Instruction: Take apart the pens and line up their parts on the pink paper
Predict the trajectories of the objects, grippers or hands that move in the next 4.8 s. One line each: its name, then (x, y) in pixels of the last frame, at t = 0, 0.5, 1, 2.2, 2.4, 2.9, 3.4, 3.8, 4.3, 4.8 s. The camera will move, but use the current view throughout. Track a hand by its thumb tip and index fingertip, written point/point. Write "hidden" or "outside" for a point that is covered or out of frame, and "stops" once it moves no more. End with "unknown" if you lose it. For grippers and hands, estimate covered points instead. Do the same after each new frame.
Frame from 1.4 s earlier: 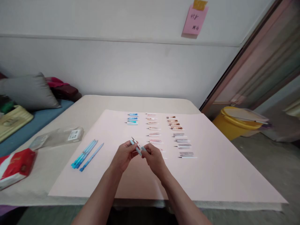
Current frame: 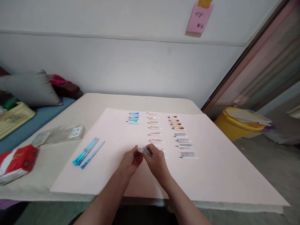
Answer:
turquoise pen barrel: (148, 151) (152, 148) (152, 148) (148, 151) (147, 151) (147, 157) (143, 153) (135, 142) (132, 127) (134, 128)
pale turquoise pen front section: (140, 151) (134, 148) (132, 147) (142, 153) (142, 155) (147, 161) (139, 154) (131, 143) (129, 128) (131, 128)
white ink refill: (142, 150) (143, 150) (142, 149) (141, 149) (141, 151) (146, 156) (139, 153) (133, 143) (130, 129) (131, 129)
left hand: (138, 146)/(139, 148) (132, 145)/(133, 146) (130, 143)/(131, 145) (142, 147)/(141, 148) (141, 148)/(140, 149) (147, 154)/(146, 153) (142, 153)/(141, 151) (130, 147)/(128, 148) (125, 143)/(124, 143) (125, 143)/(124, 142)
right hand: (145, 151)/(145, 153) (149, 149)/(150, 151) (150, 149)/(151, 151) (146, 151)/(146, 153) (146, 150)/(146, 154) (147, 151)/(144, 156) (142, 158)/(138, 157) (134, 146)/(133, 146) (131, 130)/(129, 130) (134, 129)/(131, 128)

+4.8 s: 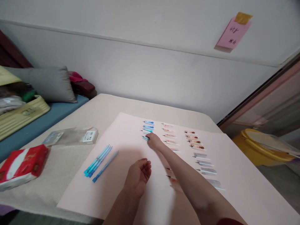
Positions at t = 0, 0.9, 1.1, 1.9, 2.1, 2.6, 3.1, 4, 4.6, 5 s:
blue pen barrel: (102, 172) (102, 172) (102, 172) (102, 172) (106, 167) (115, 157) (137, 166) (163, 181) stops
pale blue pen front section: (115, 155) (115, 155) (115, 155) (115, 155) (115, 155) (117, 153) (134, 147) (154, 158) (151, 159) (149, 160)
left hand: (147, 161)/(145, 159) (144, 158)/(143, 157) (144, 158)/(143, 158) (139, 161)/(138, 159) (121, 157)/(118, 155) (119, 159)/(116, 161) (138, 158)/(138, 155) (158, 165)/(158, 161) (153, 159)/(154, 157) (152, 159)/(150, 158)
right hand: (151, 140)/(146, 139) (154, 146)/(151, 140) (156, 164)/(154, 159) (160, 194)/(155, 191) (161, 194)/(156, 191) (161, 195)/(157, 191) (157, 186)/(154, 177) (164, 173)/(162, 180) (164, 179)/(163, 183) (164, 180)/(163, 185)

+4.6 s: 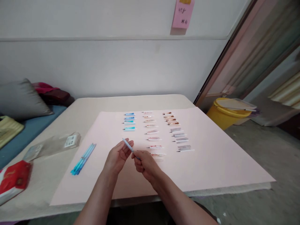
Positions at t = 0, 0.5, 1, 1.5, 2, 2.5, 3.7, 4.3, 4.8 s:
blue pen barrel: (136, 156) (136, 157) (135, 157) (135, 157) (135, 156) (134, 157) (140, 153) stops
pale blue pen front section: (127, 144) (125, 145) (127, 146) (127, 146) (127, 145) (126, 146) (114, 145) stops
left hand: (126, 142)/(128, 140) (125, 143)/(124, 143) (126, 142)/(127, 140) (128, 145)/(130, 141) (128, 144)/(129, 141) (127, 144)/(127, 143) (112, 143)/(111, 143) stops

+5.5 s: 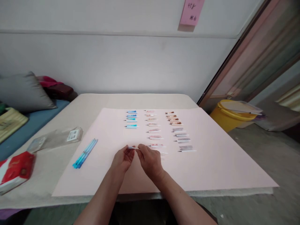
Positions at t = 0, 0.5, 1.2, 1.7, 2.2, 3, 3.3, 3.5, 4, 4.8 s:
blue pen barrel: (142, 151) (152, 145) (151, 144) (148, 145) (144, 150) (144, 153) (141, 152) (140, 152) (136, 150) (129, 134)
pale blue pen front section: (131, 148) (126, 145) (137, 145) (136, 145) (132, 147) (141, 156) (140, 154) (139, 154) (135, 150) (128, 136)
white ink refill: (135, 149) (138, 144) (137, 143) (136, 143) (133, 145) (140, 151) (138, 151) (137, 151) (136, 148) (129, 137)
left hand: (128, 146)/(128, 146) (124, 144)/(124, 143) (133, 144)/(132, 142) (132, 143)/(130, 142) (130, 143)/(128, 143) (140, 151)/(140, 149) (139, 150)/(138, 148) (138, 151)/(137, 148) (134, 147)/(133, 147) (107, 138)/(105, 138)
right hand: (138, 150)/(138, 149) (147, 142)/(146, 144) (147, 141)/(146, 144) (144, 143)/(143, 146) (139, 148)/(139, 149) (142, 147)/(141, 149) (141, 154)/(135, 152) (140, 155)/(133, 151) (135, 155)/(130, 149) (131, 136)/(127, 135)

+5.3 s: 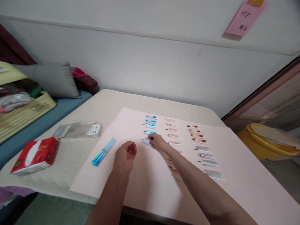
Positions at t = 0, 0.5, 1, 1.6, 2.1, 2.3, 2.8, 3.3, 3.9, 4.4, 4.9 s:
turquoise pen barrel: hidden hidden hidden hidden hidden hidden hidden hidden (104, 154) (159, 165) (166, 176)
pale turquoise pen front section: hidden hidden hidden hidden hidden hidden hidden hidden (107, 136) (141, 139) (147, 148)
left hand: (132, 143)/(129, 142) (132, 143)/(130, 142) (131, 142)/(128, 141) (131, 142)/(129, 141) (136, 144)/(134, 143) (136, 144)/(135, 143) (111, 146)/(109, 146) (106, 149)/(105, 152) (111, 144)/(107, 148) (156, 157)/(155, 154) (156, 152)/(157, 149)
right hand: (152, 141)/(149, 140) (161, 146)/(156, 143) (154, 143)/(150, 142) (152, 146)/(151, 142) (152, 183)/(149, 177) (153, 182)/(149, 177) (158, 188)/(151, 182) (157, 188)/(152, 182) (158, 188)/(152, 182) (164, 162)/(156, 166) (165, 165)/(160, 172)

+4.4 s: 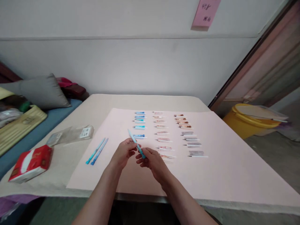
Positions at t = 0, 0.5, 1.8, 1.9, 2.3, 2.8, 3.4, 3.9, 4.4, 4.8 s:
turquoise pen barrel: (141, 151) (146, 158) (146, 155) (146, 156) (147, 157) (149, 157) (153, 154) (160, 152) (157, 155) (159, 154)
pale turquoise pen front section: (131, 134) (137, 141) (136, 142) (136, 142) (120, 124) (120, 124) (120, 124) (122, 127) (124, 129) (125, 132)
left hand: (137, 144)/(138, 143) (136, 140)/(137, 138) (137, 141)/(138, 137) (137, 142)/(137, 138) (136, 141)/(138, 138) (122, 143)/(120, 142) (121, 139)/(121, 138) (122, 128)/(124, 128) (121, 133)/(120, 132) (127, 132)/(125, 133)
right hand: (144, 147)/(139, 153) (144, 150)/(140, 156) (144, 153)/(144, 158) (144, 153)/(143, 159) (145, 152)/(145, 158) (146, 151)/(146, 155) (150, 147)/(150, 152) (157, 145)/(156, 150) (154, 148)/(152, 152) (156, 147)/(154, 151)

